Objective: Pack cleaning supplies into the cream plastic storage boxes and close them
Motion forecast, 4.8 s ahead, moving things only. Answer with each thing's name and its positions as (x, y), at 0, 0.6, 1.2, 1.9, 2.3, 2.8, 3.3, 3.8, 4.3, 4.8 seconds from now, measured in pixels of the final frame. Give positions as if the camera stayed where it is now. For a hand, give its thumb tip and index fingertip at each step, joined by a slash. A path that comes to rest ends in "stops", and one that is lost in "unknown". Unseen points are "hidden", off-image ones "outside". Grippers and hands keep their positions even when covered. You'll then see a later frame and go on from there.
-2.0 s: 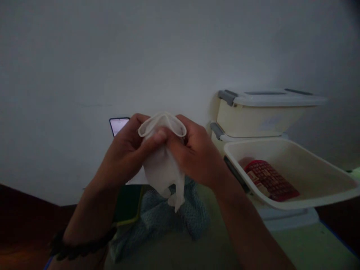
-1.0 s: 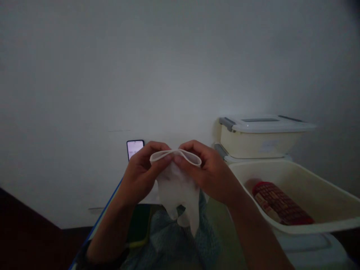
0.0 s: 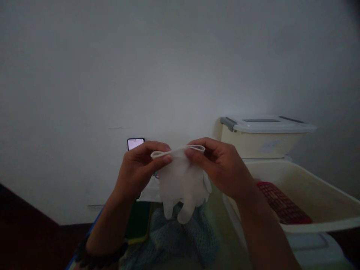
left hand: (172, 157)/(167, 155) (174, 159)/(168, 152) (167, 149)/(164, 144) (174, 153)/(172, 148) (174, 155)/(179, 144) (175, 158)/(183, 148) (168, 148)/(172, 144) (174, 156)/(174, 138) (185, 166)/(179, 160) (189, 170)/(180, 159)
right hand: (185, 151)/(183, 153) (188, 150)/(185, 148) (187, 150)/(192, 150) (178, 158)/(182, 157) (182, 159)/(181, 156) (181, 160)/(181, 157) (189, 150)/(186, 139) (181, 155)/(182, 151) (189, 144)/(198, 144) (187, 148)/(196, 141)

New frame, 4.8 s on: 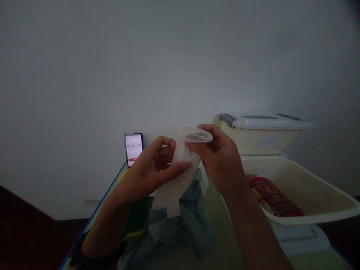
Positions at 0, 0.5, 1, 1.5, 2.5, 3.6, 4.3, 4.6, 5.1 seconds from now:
white rubber glove: (180, 171) (181, 178) (185, 179) (185, 176) (196, 169) (183, 185) (182, 185) (188, 174) (176, 191)
left hand: (188, 164)/(178, 154) (188, 184)/(189, 172) (181, 205)/(184, 197) (179, 187)/(178, 196) (191, 196)/(198, 173) (170, 216)/(175, 203) (179, 186)/(172, 188) (186, 190)/(188, 167) (176, 227)/(181, 206)
right hand: (186, 142)/(195, 136) (194, 133)/(201, 135) (202, 130)/(207, 132) (210, 125)/(213, 126) (207, 126)/(204, 128) (196, 139)/(200, 139) (191, 134)/(193, 137) (198, 128)/(197, 131) (188, 136)/(188, 137)

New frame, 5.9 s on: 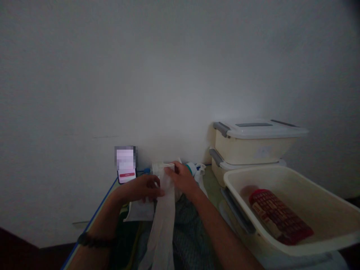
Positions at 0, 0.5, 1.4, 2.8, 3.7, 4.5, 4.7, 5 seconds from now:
white rubber glove: (164, 216) (157, 217) (158, 221) (156, 178) (148, 179) (146, 178) (147, 181) (148, 182)
left hand: (167, 194)/(161, 193) (161, 181)/(164, 180) (159, 169)/(156, 169) (155, 171)/(161, 174) (148, 164)/(156, 155) (147, 168)/(144, 159) (145, 166)/(146, 157) (140, 181)/(148, 174)
right hand: (165, 169)/(165, 170) (158, 169)/(160, 164) (160, 166)/(165, 164) (169, 166)/(163, 153) (154, 189)/(162, 170) (157, 188)/(163, 189) (159, 189)/(164, 190) (162, 188)/(168, 186)

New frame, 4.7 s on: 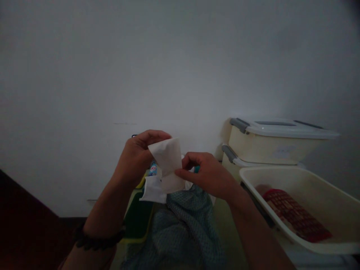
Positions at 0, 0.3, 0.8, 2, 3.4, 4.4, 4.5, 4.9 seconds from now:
white rubber glove: (169, 163) (169, 165) (167, 164) (160, 166) (175, 182) (174, 162) (174, 163) (177, 160)
left hand: (168, 149)/(170, 141) (161, 163)/(169, 157) (159, 148)/(162, 140) (162, 147)/(161, 141) (170, 164)/(173, 152) (178, 160)/(182, 149) (178, 160)/(181, 150) (175, 153)/(169, 131)
right hand: (178, 172)/(183, 174) (181, 172)/(186, 171) (177, 174)/(179, 174) (171, 172)/(171, 171) (175, 173)/(172, 165) (180, 160)/(181, 158) (181, 164)/(180, 158) (183, 156)/(189, 136)

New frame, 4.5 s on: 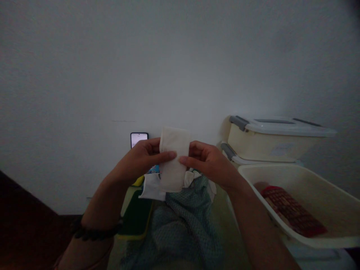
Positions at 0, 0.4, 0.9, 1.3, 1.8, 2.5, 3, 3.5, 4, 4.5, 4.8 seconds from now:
white rubber glove: (173, 160) (176, 157) (179, 162) (179, 149) (177, 162) (173, 160) (174, 157) (177, 153) (172, 148) (178, 151) (179, 154)
left hand: (177, 157)/(180, 147) (174, 150)/(168, 128) (175, 149)/(165, 129) (177, 151)/(173, 130) (177, 153)/(176, 146) (177, 157)/(181, 147) (175, 150)/(179, 146) (170, 147)/(179, 143) (170, 143)/(171, 141) (176, 146)/(174, 130) (177, 150)/(177, 141)
right hand: (180, 161)/(180, 156) (183, 153)/(189, 133) (184, 153)/(190, 134) (187, 150)/(186, 139) (188, 152)/(185, 147) (191, 151)/(186, 151) (194, 151)/(184, 156) (181, 151)/(182, 149) (185, 145)/(185, 140) (186, 147)/(183, 145) (185, 149)/(184, 148)

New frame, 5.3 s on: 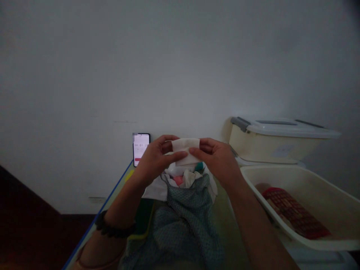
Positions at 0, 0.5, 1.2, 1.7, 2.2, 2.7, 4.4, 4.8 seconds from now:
white rubber glove: (186, 151) (183, 149) (182, 150) (199, 149) (285, 165) (329, 177) (209, 191) (208, 192)
open cream plastic storage box: (301, 210) (301, 210) (301, 210) (301, 210) (301, 210) (301, 222) (215, 217) (214, 217)
left hand: (188, 154)/(181, 142) (183, 151)/(181, 145) (184, 154)/(185, 148) (190, 145)/(195, 147) (260, 179)/(241, 175) (255, 187)/(242, 178) (179, 195)/(172, 187) (176, 194)/(170, 186)
right hand: (189, 150)/(189, 145) (189, 151)/(189, 146) (184, 151)/(183, 148) (205, 147)/(202, 145) (297, 164)/(284, 159) (346, 178)/(326, 171) (206, 182)/(205, 178) (212, 193)/(214, 187)

